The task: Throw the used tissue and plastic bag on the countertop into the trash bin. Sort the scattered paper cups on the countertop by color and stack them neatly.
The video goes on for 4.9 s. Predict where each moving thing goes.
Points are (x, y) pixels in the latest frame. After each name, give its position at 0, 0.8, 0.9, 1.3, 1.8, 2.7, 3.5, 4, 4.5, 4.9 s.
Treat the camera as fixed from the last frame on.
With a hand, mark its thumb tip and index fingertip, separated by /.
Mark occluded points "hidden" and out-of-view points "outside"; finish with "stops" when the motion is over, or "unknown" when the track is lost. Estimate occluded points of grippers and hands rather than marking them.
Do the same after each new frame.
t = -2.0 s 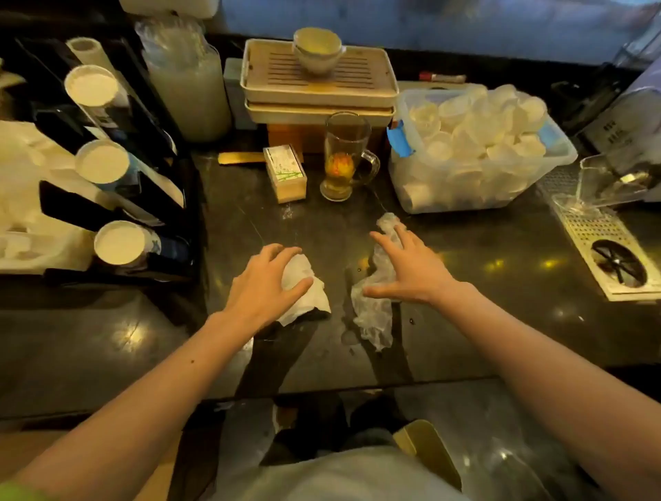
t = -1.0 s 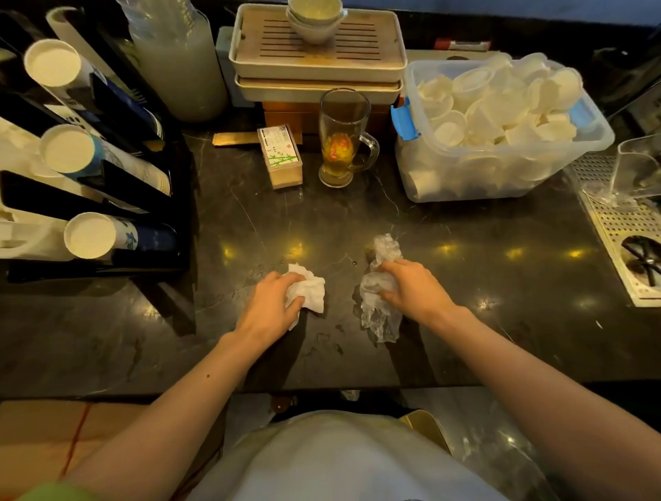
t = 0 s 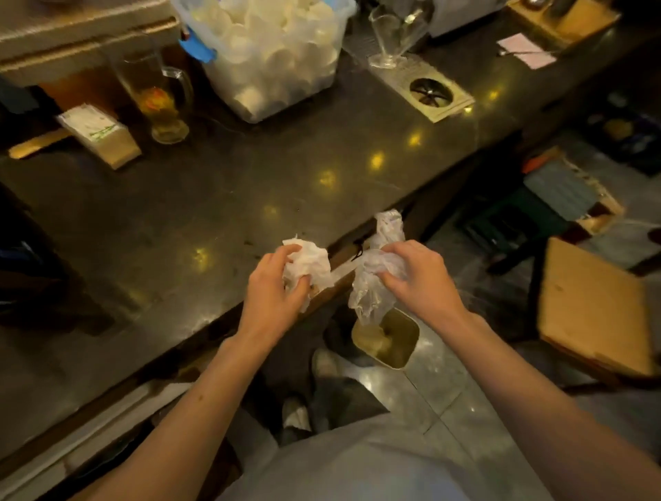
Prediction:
crumpled white tissue: (309, 267) (423, 312) (419, 314) (393, 320) (379, 323) (387, 319) (385, 336) (385, 336) hidden hidden
clear plastic bag: (376, 271) (461, 328) (451, 332) (413, 343) (394, 336) (395, 331) (399, 346) (399, 346) hidden hidden
left hand: (311, 274)/(302, 245) (422, 316)/(413, 297) (419, 318)/(409, 302) (393, 320)/(386, 309) (378, 322)/(372, 315) (386, 326)/(383, 319) (475, 302)/(474, 290) outside outside outside
right hand: (378, 272)/(380, 250) (465, 331)/(465, 316) (456, 333)/(455, 318) (416, 339)/(417, 329) (398, 336)/(398, 325) (402, 335)/(404, 325) (499, 317)/(512, 305) outside outside outside

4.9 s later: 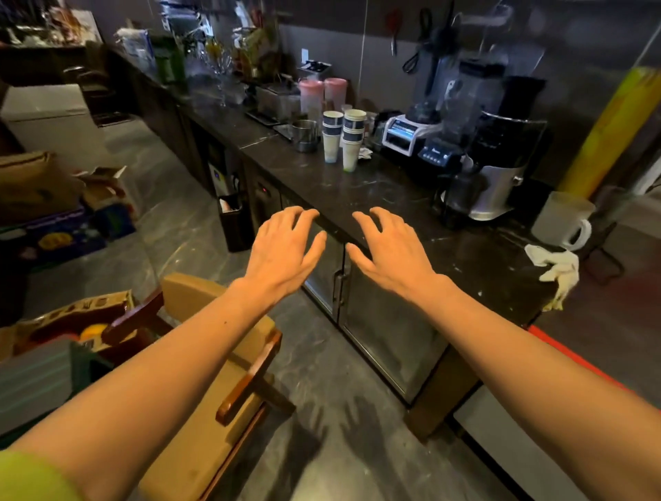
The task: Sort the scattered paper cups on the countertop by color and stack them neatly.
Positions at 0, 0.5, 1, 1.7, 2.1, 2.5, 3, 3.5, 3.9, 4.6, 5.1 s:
nested white paper cups with green base: (355, 115) (355, 115) (355, 115) (355, 115) (355, 115) (355, 115) (355, 117) (354, 112) (354, 102) (347, 78) (317, 106)
left hand: (320, 231)/(310, 210) (331, 156)/(325, 148) (341, 126)/(337, 120) (342, 116)/(342, 109) (351, 120)/(350, 108) (349, 121)/(350, 109) (349, 122)/(353, 112) (350, 120)/(353, 112) (351, 121)/(353, 110) (349, 88)/(350, 77) (318, 119)/(318, 107)
right hand: (350, 241)/(359, 209) (352, 162)/(361, 145) (356, 131)/(364, 119) (353, 120)/(368, 113) (355, 122)/(370, 114) (354, 120)/(368, 114) (352, 122)/(365, 114) (355, 117)/(362, 112) (360, 104)/(362, 101) (354, 73)/(359, 69) (345, 115)/(364, 108)

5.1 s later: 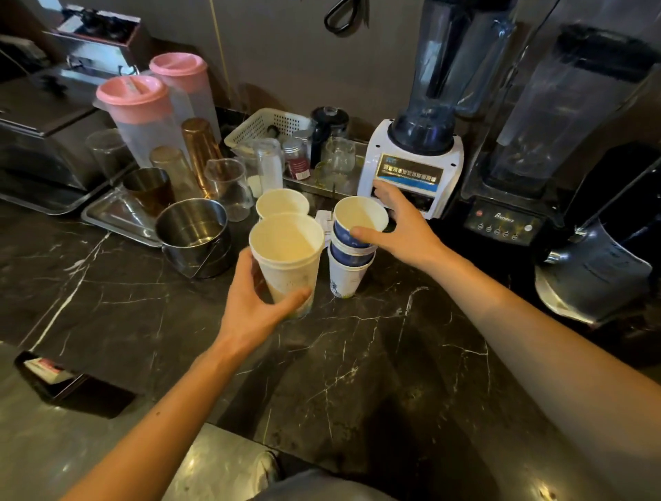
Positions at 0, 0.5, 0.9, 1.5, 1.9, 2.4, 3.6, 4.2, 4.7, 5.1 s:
nested white paper cups with green base: (288, 260) (292, 302) (297, 301) (306, 295) (307, 295) (314, 312) stops
blue paper cup: (358, 223) (355, 226) (370, 204) (443, 226) (423, 301) (423, 306) stops
nested white paper cups with blue print: (352, 248) (352, 248) (352, 248) (352, 248) (352, 248) (352, 248) (356, 235) (365, 209) (370, 191) (317, 235)
left hand: (309, 294)/(271, 238) (309, 332)/(277, 288) (311, 329)/(282, 285) (319, 323)/(293, 280) (322, 323)/(295, 279) (329, 310)/(277, 265) (361, 262)/(339, 220) (363, 261)/(341, 217) (375, 216)/(348, 176) (321, 264)/(299, 224)
right hand: (349, 232)/(371, 186) (345, 237)/(372, 192) (367, 203)/(401, 160) (446, 223)/(491, 190) (416, 304)/(450, 267) (408, 320)/(442, 265) (354, 255)/(366, 207) (376, 199)/(393, 170) (394, 159)/(403, 142) (330, 226)/(339, 192)

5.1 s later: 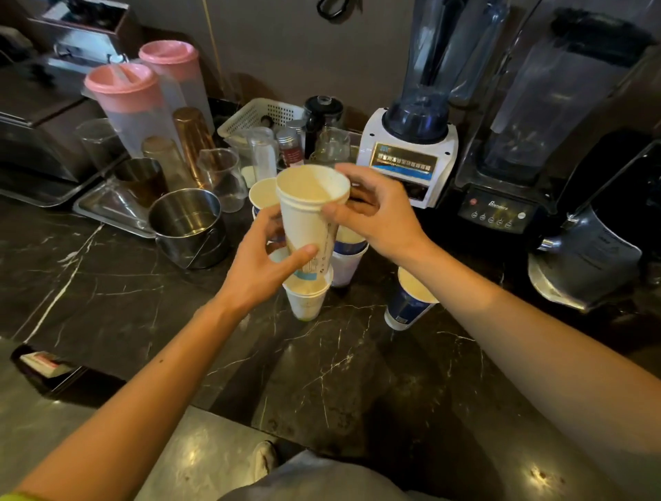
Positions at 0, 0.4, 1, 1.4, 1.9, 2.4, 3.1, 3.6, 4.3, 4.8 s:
nested white paper cups with blue print: (311, 219) (307, 254) (303, 277) stops
blue paper cup: (350, 243) (350, 243) (350, 243) (350, 243) (351, 217) (431, 193) (447, 260) (429, 280) (422, 281) (422, 281)
white paper cups with dark print: (345, 269) (345, 269) (345, 269) (345, 269) (345, 269) (345, 269) (345, 269) (345, 269) (347, 249) (349, 222)
left hand: (315, 249)/(293, 211) (309, 289)/(293, 249) (312, 308)/(293, 250) (339, 250)/(323, 202) (353, 236)/(333, 194) (423, 195)/(399, 147) (433, 277)/(417, 229) (421, 291)/(406, 251) (333, 294)/(297, 234) (318, 301)/(292, 257)
right hand: (324, 211)/(333, 177) (316, 262)/(325, 219) (326, 285)/(319, 255) (362, 241)/(374, 203) (361, 235)/(365, 197) (441, 195)/(458, 157) (449, 276)/(459, 239) (441, 291)/(442, 261) (343, 272)/(347, 207) (342, 235)/(362, 179)

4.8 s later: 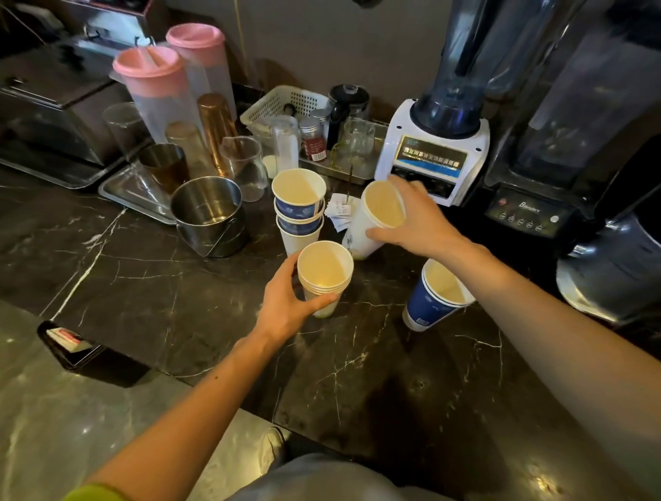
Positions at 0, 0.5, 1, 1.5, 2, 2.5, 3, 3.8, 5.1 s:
white paper cups with dark print: (374, 218) (336, 244) (326, 264) stops
blue paper cup: (299, 193) (299, 193) (299, 193) (299, 193) (294, 183) (388, 165) (506, 227) (474, 282) (417, 246)
left hand: (337, 298)/(313, 251) (337, 298)/(318, 252) (335, 299)/(314, 251) (293, 251)/(267, 210) (308, 225)/(284, 190) (309, 229)/(272, 184) (435, 302)/(409, 233) (448, 317)/(432, 269) (296, 234)/(264, 197)
right hand: (365, 231)/(389, 174) (332, 268)/(335, 196) (324, 284)/(323, 233) (302, 222)/(330, 173) (287, 195)/(312, 153) (405, 163)/(441, 128) (532, 229)/(566, 200) (459, 292)/(478, 257) (309, 217)/(328, 185)

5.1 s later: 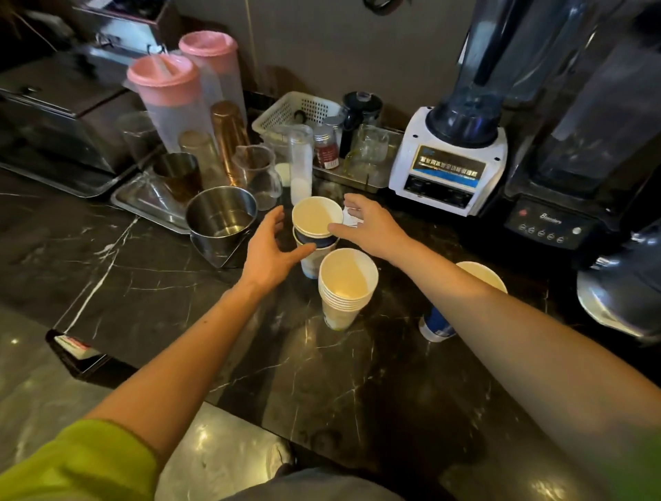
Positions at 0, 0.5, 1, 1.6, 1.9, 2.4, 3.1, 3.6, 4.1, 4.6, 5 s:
white paper cup with black drawing: (317, 217) (314, 217) (317, 218) (324, 221) (327, 219) (322, 217) (349, 190) (368, 239) (355, 273) stops
left hand: (313, 247)/(281, 209) (319, 247)/(300, 211) (320, 246)/(302, 212) (325, 250)/(308, 214) (329, 248)/(310, 211) (333, 249)/(313, 210) (324, 258)/(298, 213) (333, 308)/(305, 269) (357, 310)/(332, 262) (351, 319)/(329, 264) (311, 273)/(282, 230)
right hand: (327, 230)/(345, 197) (304, 237)/(318, 199) (306, 235)/(323, 184) (312, 236)/(334, 189) (316, 229)/(340, 187) (307, 229)/(322, 180) (360, 176)/(381, 133) (372, 239)/(387, 184) (343, 297)/(351, 239) (338, 278)/(347, 228) (299, 243)/(313, 203)

